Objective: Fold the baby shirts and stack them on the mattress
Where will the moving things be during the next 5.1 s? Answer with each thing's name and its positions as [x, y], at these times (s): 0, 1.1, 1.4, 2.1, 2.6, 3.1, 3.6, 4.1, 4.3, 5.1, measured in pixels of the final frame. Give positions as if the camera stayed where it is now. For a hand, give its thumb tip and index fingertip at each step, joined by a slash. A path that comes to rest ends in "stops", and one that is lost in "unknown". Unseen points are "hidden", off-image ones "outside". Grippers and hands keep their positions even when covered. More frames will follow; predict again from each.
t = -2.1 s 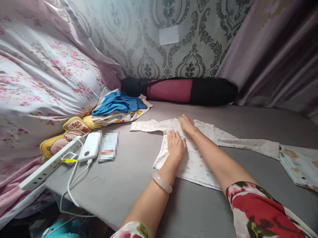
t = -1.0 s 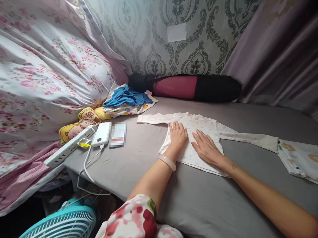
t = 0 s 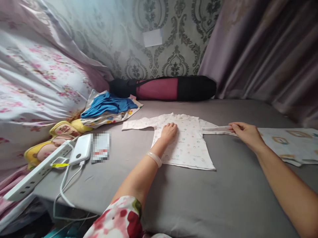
left hand: [176, 130]/[176, 129] [199, 129]/[201, 125] [201, 130]/[201, 124] [205, 133]/[202, 122] [173, 120]/[174, 116] [165, 126]/[166, 117] [165, 125]/[170, 122] [167, 126]/[170, 122] [167, 126]/[170, 122] [174, 127]/[172, 122]
right hand: [232, 126]/[228, 125] [249, 126]/[247, 126] [261, 116]/[261, 116] [220, 99]/[222, 102] [196, 106]/[195, 105] [176, 115]/[176, 115] [172, 125]/[168, 124] [187, 126]/[193, 121] [194, 126]/[199, 121] [188, 123]/[195, 118]

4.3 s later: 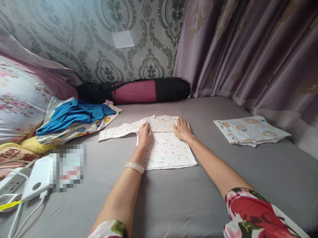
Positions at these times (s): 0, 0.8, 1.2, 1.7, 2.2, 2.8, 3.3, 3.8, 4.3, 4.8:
left hand: [149, 129]/[151, 124] [156, 129]/[154, 124] [156, 129]/[153, 124] [152, 125]/[150, 121] [121, 127]/[119, 123] [107, 135]/[100, 132] [108, 127]/[105, 124] [115, 108]/[109, 100] [141, 112]/[135, 105] [154, 121]/[152, 116]
right hand: [175, 125]/[179, 119] [169, 123]/[175, 117] [160, 123]/[164, 117] [160, 123]/[163, 116] [148, 126]/[150, 120] [140, 127]/[142, 121] [140, 128]/[142, 121] [137, 128]/[140, 121] [159, 118]/[154, 118] [173, 115]/[163, 118]

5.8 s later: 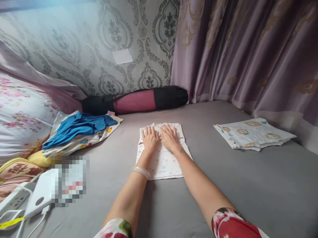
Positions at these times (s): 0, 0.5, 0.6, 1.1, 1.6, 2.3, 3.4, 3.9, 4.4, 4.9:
left hand: [157, 133]/[152, 128] [158, 134]/[155, 130] [157, 133]/[155, 130] [159, 132]/[157, 127] [152, 133]/[151, 129] [151, 143]/[150, 135] [152, 168]/[151, 155] [144, 179]/[144, 172] [137, 179]/[139, 181] [136, 168]/[138, 169]
right hand: [163, 133]/[161, 128] [160, 135]/[159, 131] [160, 134]/[159, 131] [161, 132]/[161, 127] [166, 131]/[167, 125] [170, 139]/[169, 131] [181, 170]/[174, 159] [196, 175]/[192, 173] [197, 169]/[196, 174] [195, 161]/[190, 160]

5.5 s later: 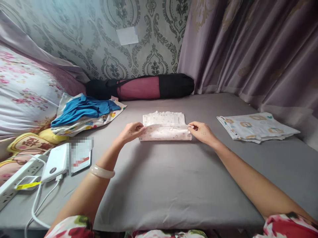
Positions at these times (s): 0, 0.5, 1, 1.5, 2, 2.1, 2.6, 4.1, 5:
left hand: [145, 129]/[143, 131] [144, 119]/[145, 117] [145, 114]/[146, 114] [146, 116]/[144, 115] [145, 131]/[141, 133] [144, 132]/[141, 133] [143, 132]/[140, 133] [160, 121]/[154, 116] [152, 121]/[147, 117]
right hand: [189, 128]/[187, 128] [184, 116]/[183, 115] [183, 112]/[183, 112] [184, 112]/[184, 116] [185, 132]/[186, 133] [186, 131]/[186, 132] [191, 132]/[189, 132] [168, 119]/[171, 114] [176, 119]/[179, 114]

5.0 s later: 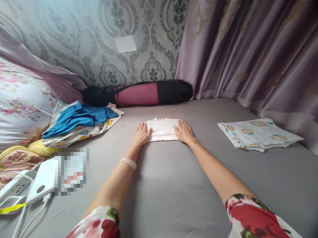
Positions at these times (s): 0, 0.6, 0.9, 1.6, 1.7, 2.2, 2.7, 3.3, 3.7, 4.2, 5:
left hand: [151, 128]/[146, 124] [152, 128]/[147, 123] [156, 128]/[151, 123] [163, 129]/[159, 124] [164, 130]/[160, 124] [161, 131]/[158, 126] [148, 133]/[146, 129] [142, 134]/[144, 132] [137, 135]/[141, 131] [136, 136]/[140, 131] [134, 133]/[135, 129]
right hand: [175, 126]/[179, 120] [174, 125]/[178, 120] [171, 125]/[175, 120] [167, 125]/[170, 119] [166, 125]/[169, 120] [164, 125]/[167, 119] [160, 126]/[164, 120] [151, 127]/[155, 121] [149, 125]/[154, 120] [148, 125]/[153, 120] [138, 129]/[141, 123]

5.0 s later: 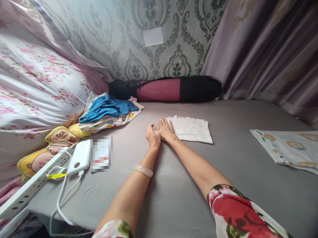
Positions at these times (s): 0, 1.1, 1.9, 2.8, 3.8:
left hand: [154, 129]/[154, 125] [170, 132]/[170, 126] [176, 134]/[170, 126] [177, 136]/[170, 126] [164, 122]/[167, 119]
right hand: [158, 125]/[160, 120] [172, 125]/[173, 120] [183, 124]/[187, 119] [191, 126]/[193, 120] [201, 123]/[198, 119]

